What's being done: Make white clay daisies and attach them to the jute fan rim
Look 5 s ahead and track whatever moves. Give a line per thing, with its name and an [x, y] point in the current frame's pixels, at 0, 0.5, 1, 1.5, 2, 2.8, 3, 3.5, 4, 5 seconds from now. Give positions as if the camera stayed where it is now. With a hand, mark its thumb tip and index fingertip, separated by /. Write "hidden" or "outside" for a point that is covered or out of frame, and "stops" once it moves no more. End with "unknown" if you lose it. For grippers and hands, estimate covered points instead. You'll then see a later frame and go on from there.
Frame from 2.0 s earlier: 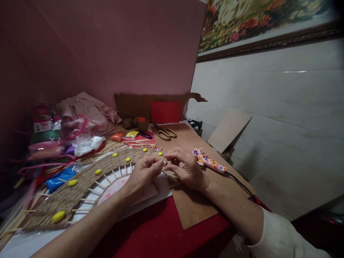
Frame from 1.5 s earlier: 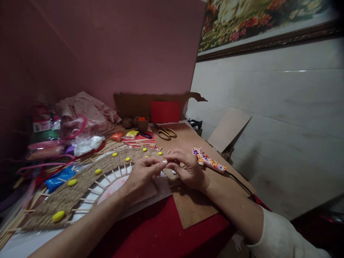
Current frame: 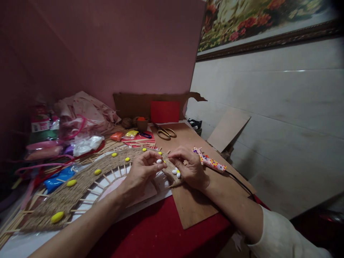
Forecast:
left hand: [167, 163]/[161, 159] [166, 160]/[163, 160] [165, 162]/[163, 160] [165, 158]/[163, 163] [162, 155]/[166, 160] [166, 160]/[164, 165] [166, 161]/[164, 167] [167, 161]/[165, 167] stops
right hand: [171, 159]/[168, 160] [170, 160]/[167, 161] [171, 159]/[166, 159] [171, 160]/[166, 159] [171, 160]/[166, 160] [166, 166]/[163, 164] [166, 165]/[164, 162] [166, 166]/[165, 161] [166, 165]/[166, 164] [168, 162]/[167, 162]

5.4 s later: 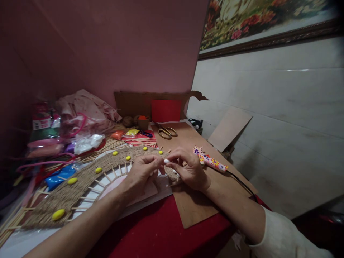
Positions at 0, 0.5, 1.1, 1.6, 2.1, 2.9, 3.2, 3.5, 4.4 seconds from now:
white clay petal: [167, 161] [168, 157] [169, 152] [167, 157] [167, 160] stops
left hand: [166, 157]/[165, 170] [167, 159]/[165, 166] [156, 153]/[155, 152] [155, 158]/[160, 157] [157, 161]/[163, 162] [160, 162]/[164, 167] [160, 162]/[164, 168] [160, 163]/[165, 169] [160, 164]/[166, 163]
right hand: [167, 164]/[167, 163] [167, 165]/[167, 162] [170, 153]/[170, 153] [168, 156]/[166, 155] [169, 160]/[167, 159] [168, 162]/[166, 161] [169, 161]/[168, 161] [169, 162]/[168, 162] [168, 160]/[165, 159]

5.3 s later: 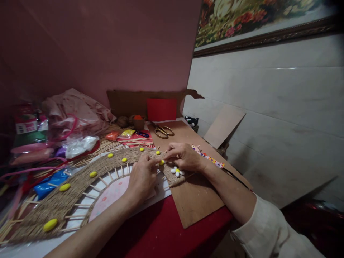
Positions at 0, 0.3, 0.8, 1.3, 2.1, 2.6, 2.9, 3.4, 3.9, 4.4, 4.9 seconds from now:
left hand: [155, 166]/[162, 162] [155, 166]/[163, 162] [156, 165]/[163, 163] [156, 165]/[163, 163] [156, 164]/[162, 164] [156, 165]/[162, 165] [156, 165]/[162, 164] [156, 165]/[162, 165] [155, 166]/[162, 164] [155, 155]/[155, 153] [160, 157]/[160, 158]
right hand: [168, 160]/[162, 161] [167, 160]/[163, 161] [167, 160]/[165, 162] [172, 160]/[164, 162] [167, 162]/[164, 160] [165, 162]/[164, 161] [166, 159]/[163, 159] [171, 162]/[165, 164] [172, 161]/[166, 163] [161, 159]/[160, 154] [160, 163]/[159, 159]

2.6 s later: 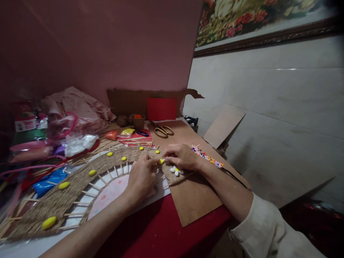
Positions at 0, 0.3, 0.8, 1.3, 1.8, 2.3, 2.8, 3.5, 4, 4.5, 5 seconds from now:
small white clay piece: hidden hidden hidden hidden hidden [160, 159] [160, 159] [167, 149] [160, 157] stops
left hand: [156, 164]/[161, 164] [156, 164]/[162, 163] [155, 164]/[162, 164] [155, 165]/[161, 164] [154, 153]/[154, 151] [160, 156]/[159, 157] [161, 158]/[158, 159] [157, 154]/[158, 151] [159, 155]/[157, 162] [162, 156]/[161, 162] [160, 156]/[159, 160]
right hand: [164, 161]/[163, 160] [165, 158]/[162, 159] [171, 161]/[165, 163] [171, 160]/[165, 162] [161, 158]/[160, 153] [159, 162]/[158, 158] [160, 162]/[159, 158] [169, 149]/[168, 150] [159, 158]/[160, 155] stops

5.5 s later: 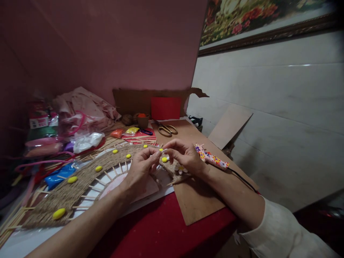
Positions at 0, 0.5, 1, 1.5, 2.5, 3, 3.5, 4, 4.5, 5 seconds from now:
left hand: [162, 150]/[160, 158] [160, 148]/[158, 157] [160, 150]/[161, 152] [164, 150]/[160, 161] [162, 150]/[163, 153] [164, 150]/[164, 155] [162, 147]/[165, 156] [156, 149]/[164, 146] [151, 147]/[162, 145] [164, 151]/[164, 160]

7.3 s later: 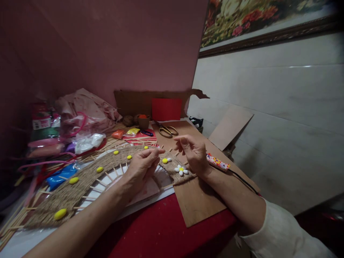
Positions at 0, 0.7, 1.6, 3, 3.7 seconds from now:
right hand: [181, 139]/[173, 139] [175, 152]/[163, 143] [168, 157]/[163, 144] [170, 154]/[163, 147] [166, 156]/[166, 157]

